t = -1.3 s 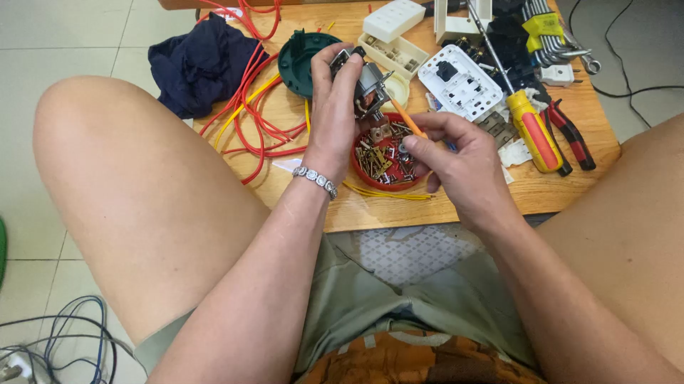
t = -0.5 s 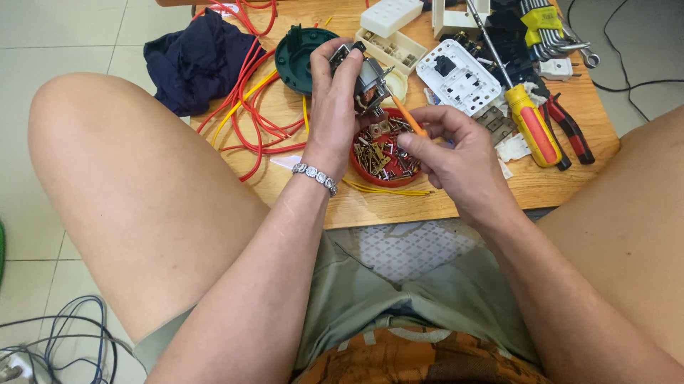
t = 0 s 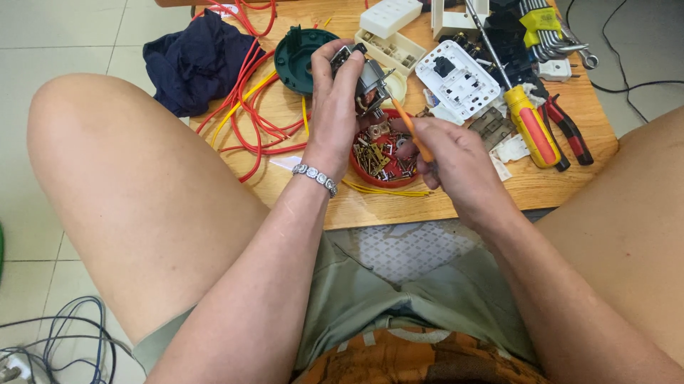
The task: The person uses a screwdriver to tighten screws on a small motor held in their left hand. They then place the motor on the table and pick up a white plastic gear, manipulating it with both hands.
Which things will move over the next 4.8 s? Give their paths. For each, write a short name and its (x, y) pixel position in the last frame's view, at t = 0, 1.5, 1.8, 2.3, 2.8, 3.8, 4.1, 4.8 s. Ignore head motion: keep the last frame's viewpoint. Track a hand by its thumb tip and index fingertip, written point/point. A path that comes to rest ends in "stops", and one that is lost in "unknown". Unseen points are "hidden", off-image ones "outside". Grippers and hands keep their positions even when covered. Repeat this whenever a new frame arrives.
small electric motor: (362, 81) (368, 79) (369, 81) (369, 80) (370, 81) (365, 80) (366, 82) (348, 74)
thin orange screwdriver: (410, 126) (424, 85) (426, 91) (424, 91) (426, 90) (424, 88) (429, 87) (399, 93)
left hand: (354, 59)/(351, 42) (366, 65)/(357, 43) (371, 67)/(359, 45) (378, 67)/(363, 46) (367, 61)/(360, 44) (363, 59)/(356, 44) (366, 59)/(358, 48) (341, 43)/(336, 40)
right hand: (422, 124)/(401, 135) (398, 105)/(394, 102) (402, 110)/(401, 106) (404, 109)/(405, 109) (403, 101)/(401, 100) (400, 96)/(401, 97) (400, 99)/(401, 97) (409, 109)/(391, 84)

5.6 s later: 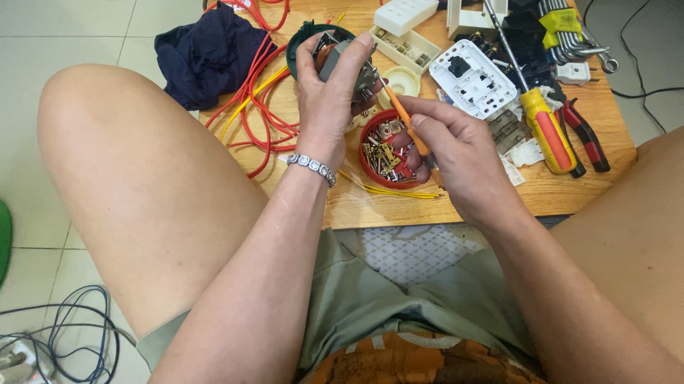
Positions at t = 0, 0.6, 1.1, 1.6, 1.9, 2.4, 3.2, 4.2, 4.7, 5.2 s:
small electric motor: (345, 69) (349, 68) (363, 75) (388, 87) (386, 89) (389, 83) (395, 77) (398, 67) (361, 56) (348, 55)
thin orange screwdriver: (406, 122) (407, 111) (430, 98) (437, 94) (433, 99) (440, 90) (456, 83) (458, 77) (438, 86) (410, 105)
left hand: (361, 45)/(331, 32) (371, 49)/(336, 29) (359, 44)/(356, 34) (394, 71)/(385, 51) (391, 68)/(386, 58) (397, 65)/(387, 49) (422, 106)/(398, 37) (419, 104)/(392, 26) (393, 85)/(348, 20) (377, 76)/(333, 18)
right hand: (419, 119)/(395, 103) (412, 123)/(406, 99) (424, 110)/(417, 100) (421, 107)/(417, 107) (418, 119)/(415, 117) (427, 100)/(418, 109) (439, 90)/(436, 96) (438, 89)/(436, 94) (440, 107)/(424, 86) (421, 116)/(405, 98)

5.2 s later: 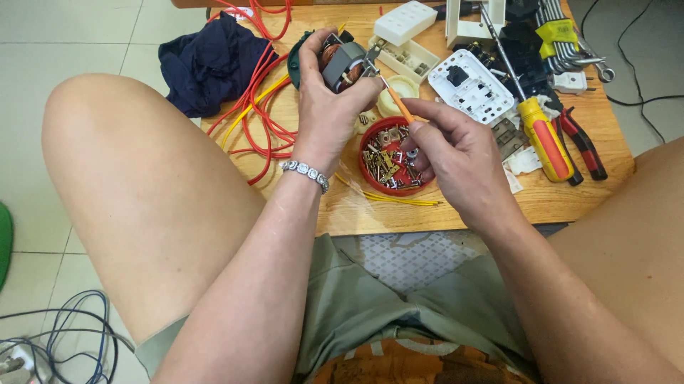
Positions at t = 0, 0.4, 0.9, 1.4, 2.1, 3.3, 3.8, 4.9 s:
small electric motor: (345, 64) (346, 65) (353, 65) (352, 64) (351, 65) (370, 77) (391, 89) (391, 83)
thin orange screwdriver: (407, 114) (406, 114) (409, 117) (412, 123) (406, 119) (463, 113) (461, 109) (459, 100)
left hand: (374, 85)/(331, 28) (373, 86)/(331, 30) (376, 91)/(340, 27) (376, 88)/(340, 25) (374, 89)/(340, 27) (383, 106)/(361, 35) (400, 120)/(390, 44) (398, 80)/(386, 42)
right hand: (418, 125)/(402, 107) (419, 123)/(401, 106) (418, 123)/(403, 108) (420, 119)/(401, 103) (408, 129)/(398, 111) (426, 115)/(421, 112) (423, 113)/(422, 115) (428, 109)/(428, 110)

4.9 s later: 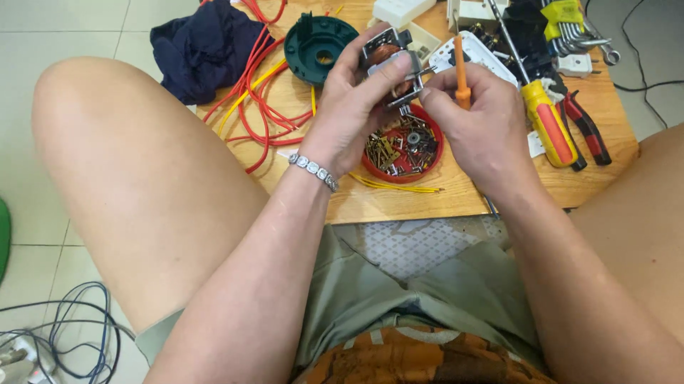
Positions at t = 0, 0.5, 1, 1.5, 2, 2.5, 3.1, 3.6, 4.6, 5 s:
small electric motor: (391, 68) (401, 71) (395, 66) (387, 73) (341, 63) (343, 63) (334, 62) (336, 65) (343, 70) (350, 69)
thin orange screwdriver: (462, 85) (478, 92) (476, 93) (471, 90) (463, 93) (423, 116) (403, 132) (412, 114) (379, 116) (391, 131)
left hand: (399, 65)/(386, 25) (410, 68)/(397, 23) (407, 63)/(392, 27) (414, 66)/(390, 46) (343, 24)/(340, 30) (311, 40)/(332, 40) (299, 37)/(333, 46) (304, 43)/(331, 47) (315, 43)/(330, 49) (324, 41)/(335, 45)
right hand: (430, 96)/(430, 97) (447, 79)/(443, 73) (437, 82)/(440, 68) (432, 81)/(434, 80) (426, 97)/(427, 101) (408, 131)/(418, 137) (403, 144)/(396, 134) (408, 138)/(402, 114) (395, 127)/(380, 118) (405, 126)/(376, 129)

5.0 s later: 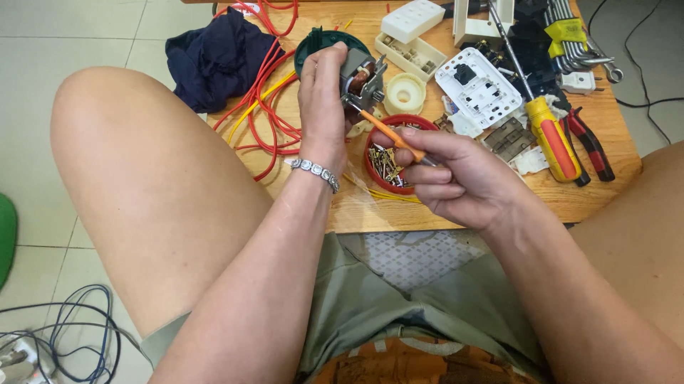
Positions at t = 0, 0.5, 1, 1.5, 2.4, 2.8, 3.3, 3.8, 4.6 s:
thin orange screwdriver: (398, 139) (397, 130) (388, 123) (403, 120) (393, 122) (394, 123) (404, 125) (406, 127) (413, 129)
left hand: (334, 51)/(344, 54) (328, 50)/(337, 53) (326, 48)/(330, 47) (332, 45)/(335, 38) (334, 50)/(335, 45) (334, 48)/(335, 43) (339, 51)/(340, 43) (340, 53)/(343, 46) (370, 61)/(350, 51)
right hand: (411, 134)/(383, 137) (389, 142)/(390, 120) (403, 133)/(389, 124) (402, 141)/(397, 113) (409, 130)/(400, 128) (410, 126)/(406, 156) (403, 144)/(397, 119) (401, 145)/(398, 120) (413, 142)/(408, 126)

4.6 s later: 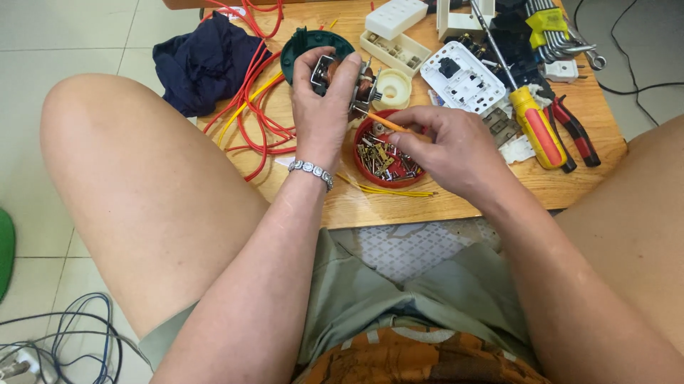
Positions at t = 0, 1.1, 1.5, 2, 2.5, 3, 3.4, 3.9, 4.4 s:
small electric motor: (345, 81) (368, 79) (383, 81) (389, 85) (336, 77) (316, 72) (325, 75) stops
thin orange screwdriver: (398, 128) (429, 130) (435, 133) (440, 133) (435, 128) (408, 117) (378, 118) stops
left hand: (353, 63)/(333, 53) (360, 66)/(346, 46) (384, 74)/(362, 46) (391, 81)/(370, 42) (301, 59)/(320, 65) (274, 54)/(306, 54) (289, 54)/(307, 56) (302, 52)/(309, 51) (298, 51)/(311, 52)
right hand: (398, 142)/(393, 126) (392, 114)/(383, 118) (408, 109)/(401, 117) (410, 112)/(409, 123) (408, 131)/(410, 113) (408, 136)/(403, 105) (391, 132)/(382, 115) (390, 133)/(381, 115) (395, 131)/(386, 118)

